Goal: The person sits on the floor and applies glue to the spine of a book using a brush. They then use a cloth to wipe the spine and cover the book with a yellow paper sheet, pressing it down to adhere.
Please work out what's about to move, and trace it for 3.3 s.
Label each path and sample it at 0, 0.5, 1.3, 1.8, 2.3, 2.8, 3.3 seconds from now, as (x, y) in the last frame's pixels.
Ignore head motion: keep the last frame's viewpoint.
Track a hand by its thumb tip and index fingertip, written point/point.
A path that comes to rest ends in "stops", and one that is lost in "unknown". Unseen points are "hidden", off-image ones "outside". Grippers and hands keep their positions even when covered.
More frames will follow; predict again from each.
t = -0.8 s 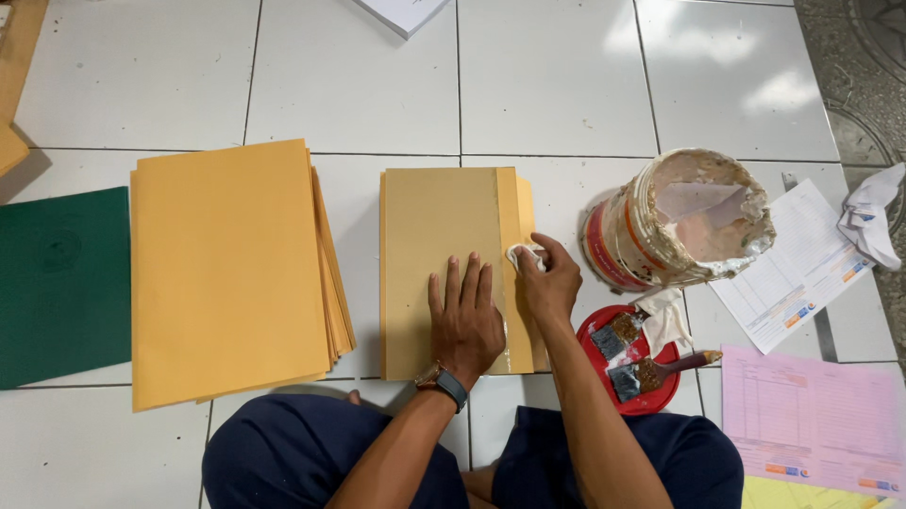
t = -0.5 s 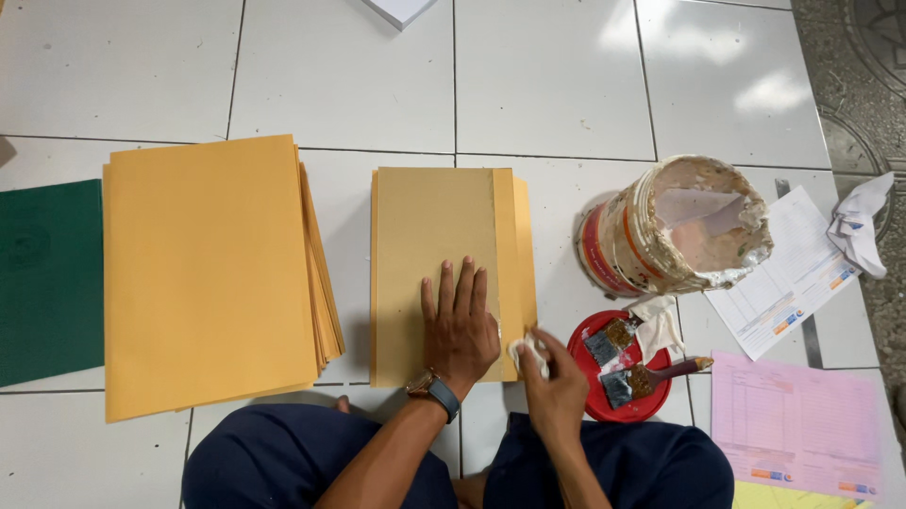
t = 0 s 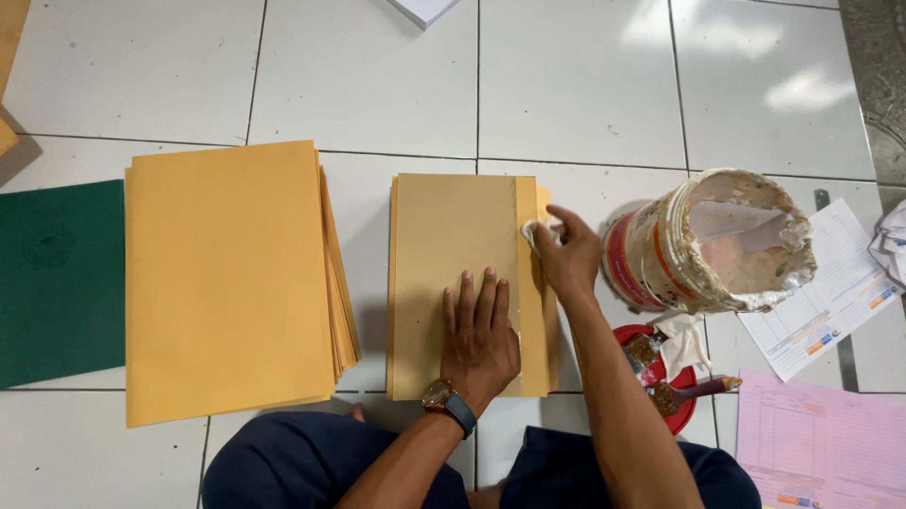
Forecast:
small white wadded cloth: (539, 233) (550, 393) (544, 335) (536, 220) (539, 265) (550, 400) (535, 299)
right hand: (536, 229)/(550, 213) (541, 381)/(552, 361) (539, 325)/(547, 304) (534, 213)/(554, 193) (533, 259)/(554, 241) (539, 396)/(558, 365) (526, 298)/(554, 279)

